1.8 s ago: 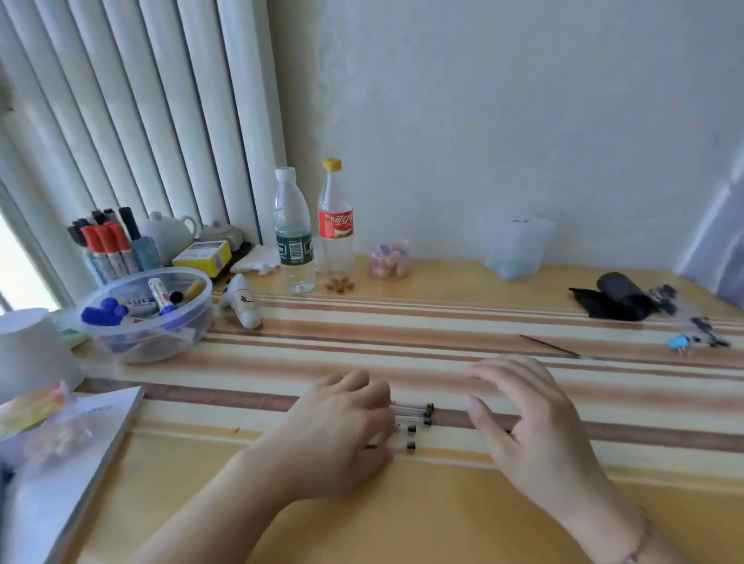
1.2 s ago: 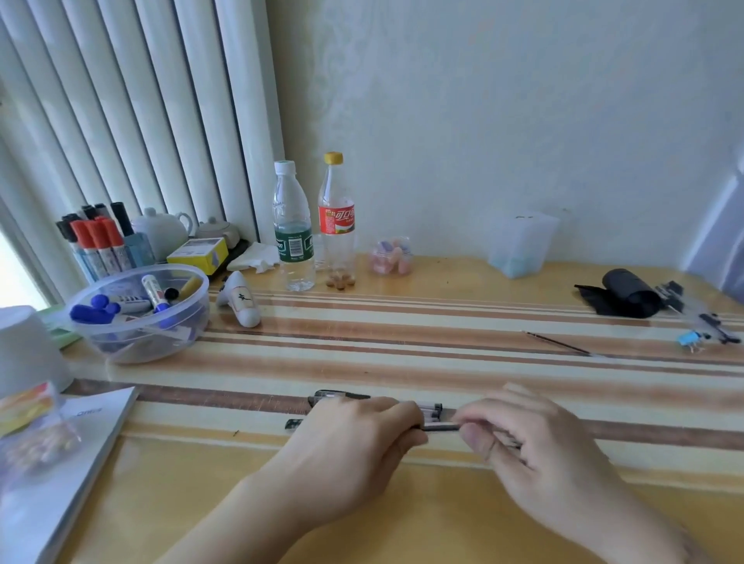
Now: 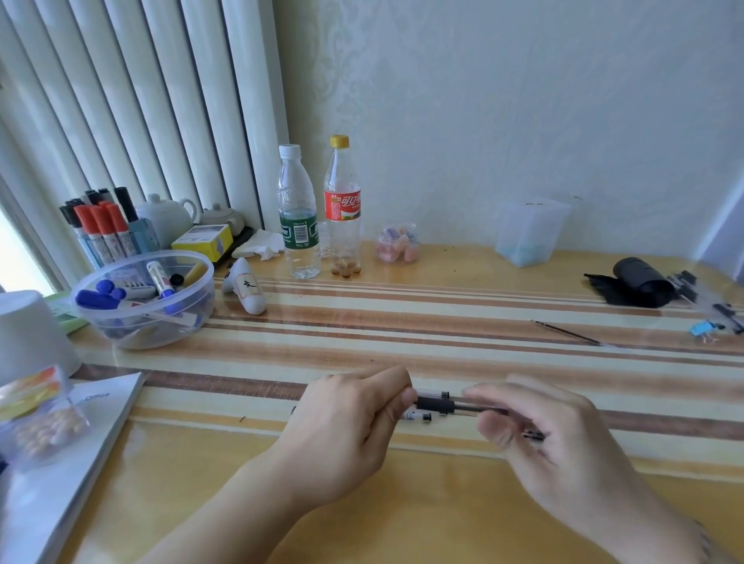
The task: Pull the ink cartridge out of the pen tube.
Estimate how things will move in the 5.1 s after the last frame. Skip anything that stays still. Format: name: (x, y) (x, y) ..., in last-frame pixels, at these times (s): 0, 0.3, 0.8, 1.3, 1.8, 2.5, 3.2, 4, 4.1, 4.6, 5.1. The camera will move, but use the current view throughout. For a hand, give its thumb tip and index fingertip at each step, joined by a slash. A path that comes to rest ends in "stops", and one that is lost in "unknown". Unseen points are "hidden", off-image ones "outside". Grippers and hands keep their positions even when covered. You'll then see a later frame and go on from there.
clear gel pen with black grip: (465, 407) (464, 415) (500, 398) (510, 431) (481, 455) (562, 401) (562, 422) (499, 406) (492, 415) (499, 391) (503, 397)
black ink cartridge: hidden hidden (416, 387) (441, 415) (444, 482) stops
black ink cartridge: hidden hidden hidden hidden hidden (553, 442) (558, 456) (504, 482) (494, 490) (417, 368) (417, 367)
left hand: (412, 386)/(390, 413) (414, 396)/(394, 416) (376, 379)/(373, 395) (392, 395)/(389, 411) (393, 405)/(388, 406) (441, 485)/(436, 470) (427, 444)/(425, 438) (461, 455)/(488, 425) (460, 449)/(470, 442) (386, 355)/(382, 354) (378, 352)/(374, 356)
right hand: (479, 408)/(464, 406) (469, 433)/(472, 393) (497, 417)/(506, 406) (489, 439)/(485, 441) (460, 458)/(468, 440) (556, 450)/(575, 452) (562, 473)/(576, 467) (467, 457)/(487, 462) (460, 463)/(485, 464) (498, 408)/(464, 375) (499, 406)/(473, 394)

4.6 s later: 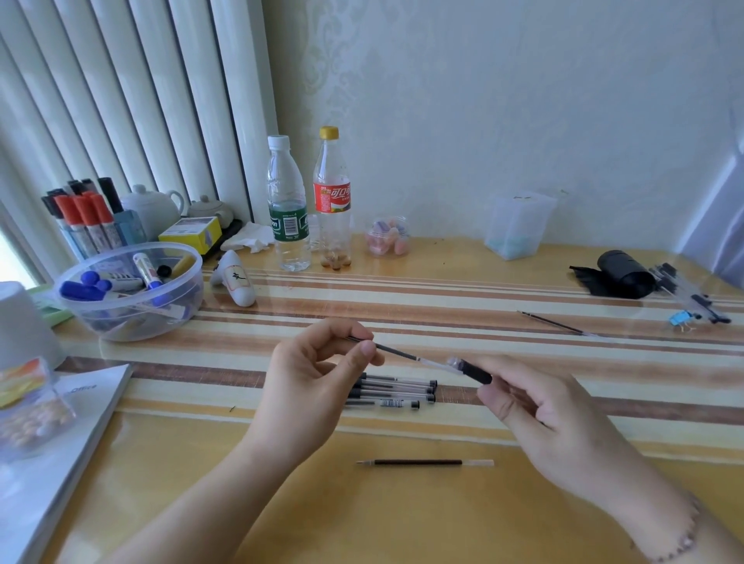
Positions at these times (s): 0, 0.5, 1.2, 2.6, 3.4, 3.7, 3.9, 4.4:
clear gel pen with black grip: (484, 377) (488, 383) (471, 391) (457, 406) (459, 394) (467, 387) (460, 394) (442, 409)
clear pen cap with black clip: hidden hidden hidden hidden hidden (371, 361) (379, 372) (385, 402)
left hand: (374, 342)/(371, 342) (366, 340)/(363, 344) (405, 382)/(392, 369) (418, 393)/(413, 410) (355, 350)/(368, 366) (393, 378)/(393, 364) (402, 387)/(401, 379) (417, 415)/(426, 392)
right hand: (483, 392)/(450, 362) (484, 391)/(459, 381) (465, 401)/(443, 384) (450, 419)/(459, 409) (458, 407)/(456, 396) (466, 400)/(470, 389) (457, 403)/(463, 394) (445, 418)/(445, 410)

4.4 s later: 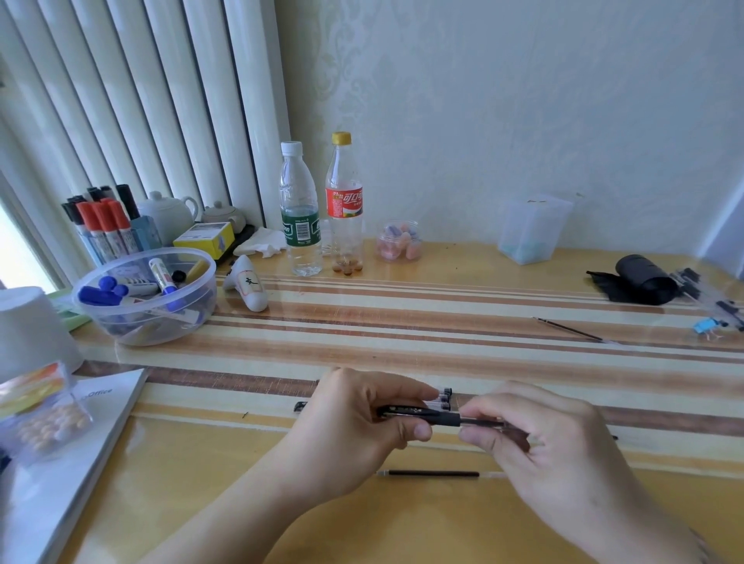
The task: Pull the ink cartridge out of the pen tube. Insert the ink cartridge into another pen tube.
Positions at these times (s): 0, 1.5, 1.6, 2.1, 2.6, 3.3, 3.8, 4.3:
clear gel pen with black grip: (458, 419) (442, 517) (414, 513) stops
clear gel pen with barcode label: (403, 411) (403, 411) (403, 411) (379, 414) (402, 414) (446, 406) (444, 399) (436, 393)
black ink cartridge: hidden (569, 430) (569, 430) (581, 427) (525, 393) (526, 406) (547, 396) (557, 407)
clear pen cap with black clip: (401, 412) hidden (346, 513) stops
left hand: (433, 425)/(443, 401) (435, 531)/(422, 491) (418, 467)/(410, 447) (381, 420)/(377, 402) (386, 405)/(383, 405) (411, 399)/(406, 405) (404, 387)/(397, 391) (388, 367)/(364, 402)
right hand: (462, 429)/(462, 420) (455, 540)/(455, 491) (457, 541)/(455, 479) (541, 433)/(554, 434) (529, 392)/(535, 407) (485, 396)/(523, 436) (512, 379)/(512, 425) (500, 395)/(490, 397)

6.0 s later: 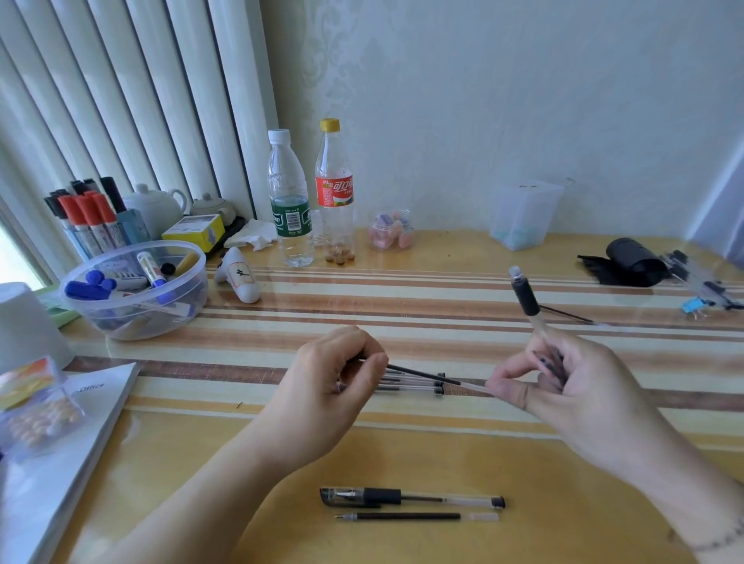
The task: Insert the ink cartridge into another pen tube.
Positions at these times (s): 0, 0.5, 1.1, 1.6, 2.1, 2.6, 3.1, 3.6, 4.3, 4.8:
clear gel pen with barcode label: (538, 322) (476, 384) (449, 354) (467, 346) (533, 344) (530, 349) (533, 349) (536, 351) (472, 378) (470, 385)
black ink cartridge: (436, 378) (427, 441) (428, 464) stops
black ink cartridge: (553, 370) (510, 410) (472, 408) (463, 403) (405, 325) (408, 341) (411, 337) (413, 333) hidden hidden
left hand: (380, 353)/(378, 378) (363, 337)/(358, 352) (450, 398)/(444, 391) (415, 383)/(410, 384) (334, 319)/(340, 321) (345, 328)/(347, 333) (344, 326)/(349, 334) (343, 325)/(348, 334) (403, 363)/(401, 342) (416, 385)/(413, 366)
right hand: (489, 384)/(524, 392) (474, 441)/(498, 429) (424, 421)/(473, 405) (450, 429)/(483, 397) (542, 347)/(580, 380) (540, 351)/(583, 381) (541, 351)/(582, 383) (546, 350)/(588, 389) (486, 389)/(480, 391) (483, 389)/(483, 396)

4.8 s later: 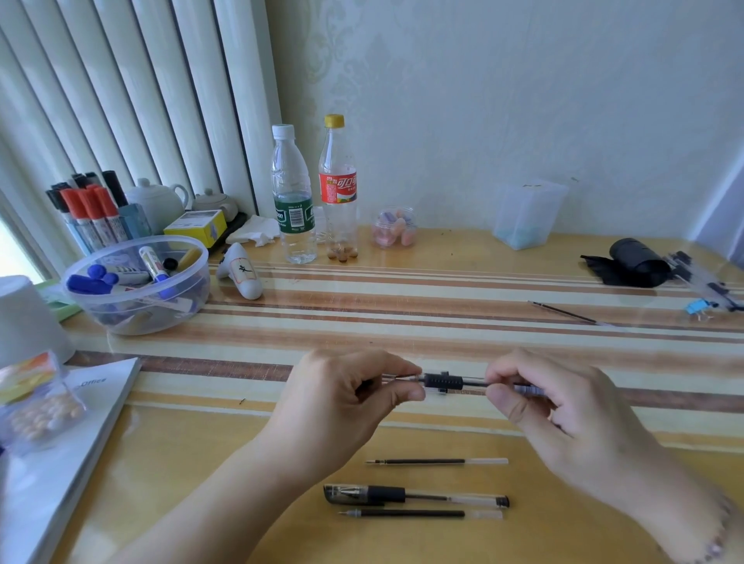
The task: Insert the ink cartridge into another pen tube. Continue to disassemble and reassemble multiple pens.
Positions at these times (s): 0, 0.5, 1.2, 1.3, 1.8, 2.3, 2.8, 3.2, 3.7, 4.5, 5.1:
clear gel pen with barcode label: (477, 384) (474, 394) (460, 401) (457, 406) (468, 372) (472, 371) (461, 395) (431, 432) (435, 476) (427, 457) (427, 457)
clear gel pen with black grip: (383, 386) (383, 386) (383, 386) (383, 386) (383, 386) (383, 386) (383, 386) (383, 386) (383, 386) (390, 386) (408, 372)
black ink cartridge: (557, 400) (557, 400) (557, 400) (557, 400) (557, 400) (557, 400) (557, 400) (557, 400) (557, 400) (533, 403) (531, 364)
clear pen cap with black clip: hidden hidden hidden hidden (365, 357) (374, 368) (394, 393) (392, 422) (382, 434) (366, 456) (366, 456)
left hand: (423, 383)/(419, 364) (421, 392)/(417, 378) (415, 402)/(398, 406) (407, 404)/(391, 417) (369, 357)/(392, 323) (385, 379)/(386, 361) (409, 395)/(424, 387) (414, 429)/(422, 420) (433, 462)/(407, 460) (376, 382)/(379, 371) (379, 374)/(383, 374)
right hand: (490, 388)/(489, 395) (482, 405)/(485, 404) (467, 406)/(469, 407) (464, 412)/(465, 415) (494, 376)/(471, 378) (498, 378)/(478, 374) (488, 392)/(463, 391) (444, 439)/(436, 428) (454, 474)/(443, 470) (535, 411)/(549, 413) (499, 363)/(498, 373)

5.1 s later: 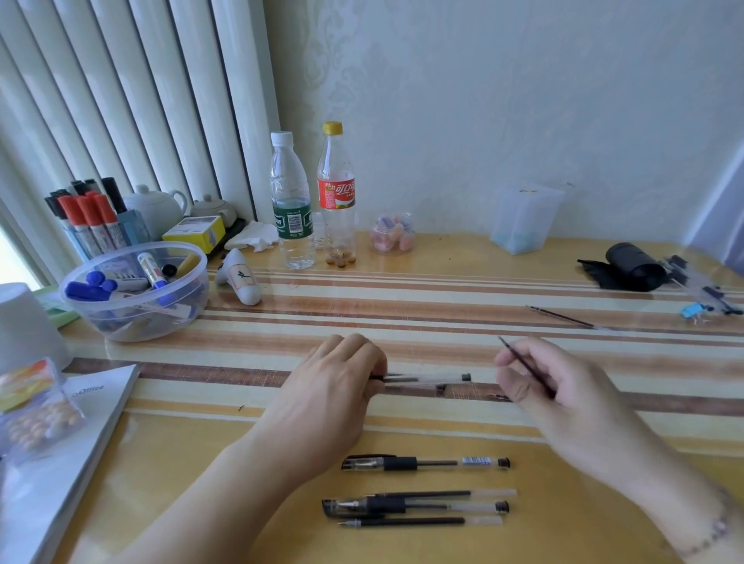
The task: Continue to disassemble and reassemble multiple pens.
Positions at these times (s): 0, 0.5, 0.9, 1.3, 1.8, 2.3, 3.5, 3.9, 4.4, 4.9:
clear gel pen with black grip: (407, 378) (435, 402) (438, 406) (443, 398) (456, 388) (459, 382) (543, 302) (464, 366) (466, 398) (440, 373)
black ink cartridge: hidden hidden hidden hidden hidden hidden (410, 348) (447, 377) (443, 443) (443, 443)
black ink cartridge: (529, 369) (501, 397) (503, 404) (513, 403) (538, 395) (543, 376) (604, 325) (544, 381) (522, 403) (513, 422)
left hand: (378, 380)/(382, 379) (409, 390)/(404, 399) (410, 395)/(401, 410) (420, 400)/(409, 401) (395, 376)/(377, 403) (389, 363)/(374, 395) (356, 337)/(358, 361) (398, 361)/(391, 388) (364, 356)/(371, 358) (413, 377)/(430, 358)
right hand: (497, 368)/(497, 378) (469, 392)/(476, 411) (465, 397)/(497, 432) (480, 393)/(472, 403) (491, 387)/(479, 400) (490, 378)/(490, 391) (583, 325)/(569, 349) (501, 387)/(485, 366) (487, 407)/(489, 406) (461, 420)/(465, 422)

